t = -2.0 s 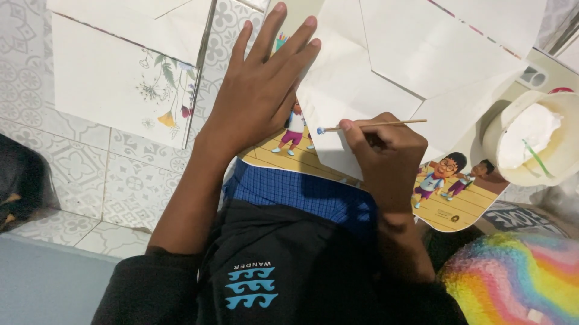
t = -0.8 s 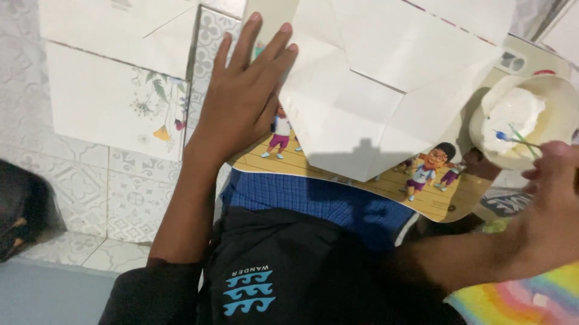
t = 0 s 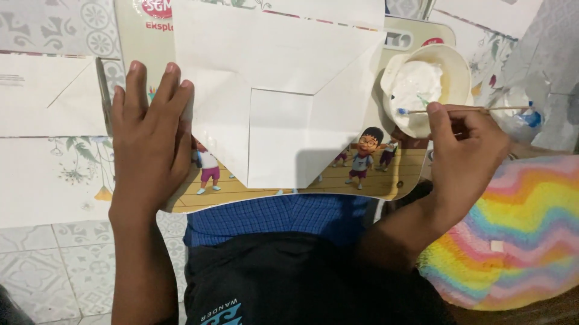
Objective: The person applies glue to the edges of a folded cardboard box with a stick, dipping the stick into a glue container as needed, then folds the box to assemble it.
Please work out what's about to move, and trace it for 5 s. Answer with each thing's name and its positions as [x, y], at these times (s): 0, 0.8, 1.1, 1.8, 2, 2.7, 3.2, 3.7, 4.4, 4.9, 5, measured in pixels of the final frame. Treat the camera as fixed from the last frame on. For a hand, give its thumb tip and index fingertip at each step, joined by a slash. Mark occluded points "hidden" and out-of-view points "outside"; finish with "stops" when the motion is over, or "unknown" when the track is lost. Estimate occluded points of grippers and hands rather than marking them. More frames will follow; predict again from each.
thin wooden glue stick with blue tip: [465, 109] [492, 117] [482, 116] [290, 131] [282, 134] [277, 137] [277, 138] [277, 141] [277, 142] [285, 137] [282, 137]
right hand: [434, 109]/[443, 108] [464, 110]/[464, 116] [489, 115]/[485, 117] [264, 139]/[272, 142] [259, 140]/[266, 145] [257, 144]/[266, 152] [256, 145]/[264, 150] [255, 147]/[264, 153] [256, 144]/[271, 160] [260, 138]/[273, 152] [259, 138]/[272, 152]

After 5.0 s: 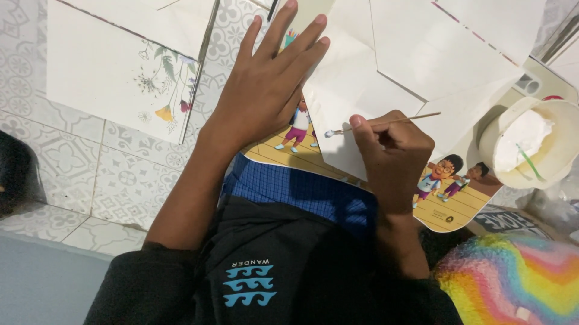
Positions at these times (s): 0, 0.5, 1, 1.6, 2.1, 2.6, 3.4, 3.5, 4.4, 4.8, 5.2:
thin wooden glue stick with blue tip: [384, 124] [381, 133] [376, 135] [374, 118] [377, 108] [386, 131] [397, 130] [389, 124] [375, 85] [361, 85] [371, 105]
left hand: [302, 74]/[324, 41] [302, 74]/[325, 39] [302, 73]/[324, 39] [300, 75]/[323, 41] [300, 73]/[322, 42] [298, 75]/[323, 40] [291, 77]/[322, 40] [294, 76]/[321, 40] [289, 77]/[322, 41] stops
right hand: [360, 115]/[365, 134] [355, 125]/[361, 145] [352, 129]/[359, 149] [353, 112]/[361, 134] [351, 104]/[359, 121] [359, 124]/[364, 138] [372, 124]/[377, 143] [364, 117]/[367, 129] [347, 86]/[352, 97] [335, 84]/[340, 94] [345, 100]/[351, 113]

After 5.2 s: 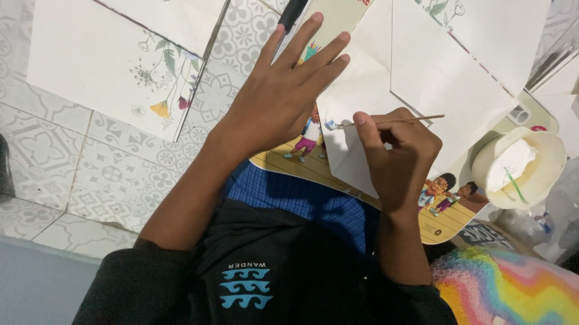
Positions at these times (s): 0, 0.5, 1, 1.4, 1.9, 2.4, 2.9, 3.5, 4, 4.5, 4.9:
thin wooden glue stick with blue tip: [385, 121] [382, 118] [389, 125] [381, 146] [387, 127] [394, 141] [417, 159] [563, 207] [554, 194] [559, 183] [537, 180]
left hand: [304, 85]/[343, 57] [305, 87]/[342, 58] [307, 87]/[342, 59] [308, 88]/[343, 58] [315, 89]/[343, 57] [319, 87]/[343, 56] [321, 84]/[347, 53] [319, 86]/[350, 57] [316, 91]/[348, 58] stops
right hand: [360, 114]/[365, 127] [356, 112]/[363, 121] [362, 121]/[368, 128] [359, 140]/[365, 152] [367, 119]/[370, 133] [373, 131]/[374, 142] [396, 148]/[393, 167] [560, 213]/[567, 205] [550, 202]/[557, 192] [550, 184]/[568, 171] [531, 174]/[543, 180]

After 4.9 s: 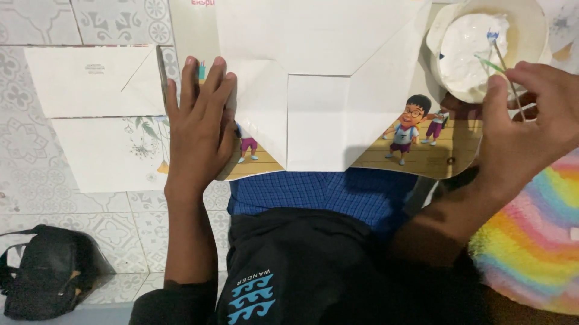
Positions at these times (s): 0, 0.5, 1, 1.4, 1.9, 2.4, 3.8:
thin wooden glue stick with blue tip: [508, 77] [487, 84] stops
left hand: [228, 118]/[232, 76] [227, 114]/[233, 74] [235, 118]/[241, 81] [237, 120]/[249, 86] [267, 130]/[250, 89] [258, 115]/[243, 90] [288, 123]/[282, 76]
right hand: [503, 72]/[514, 74] [557, 113]/[556, 107] [383, 198]/[362, 177] [382, 202]/[361, 169] [362, 175]/[359, 136] [295, 138]/[288, 110] [297, 121]/[308, 70]

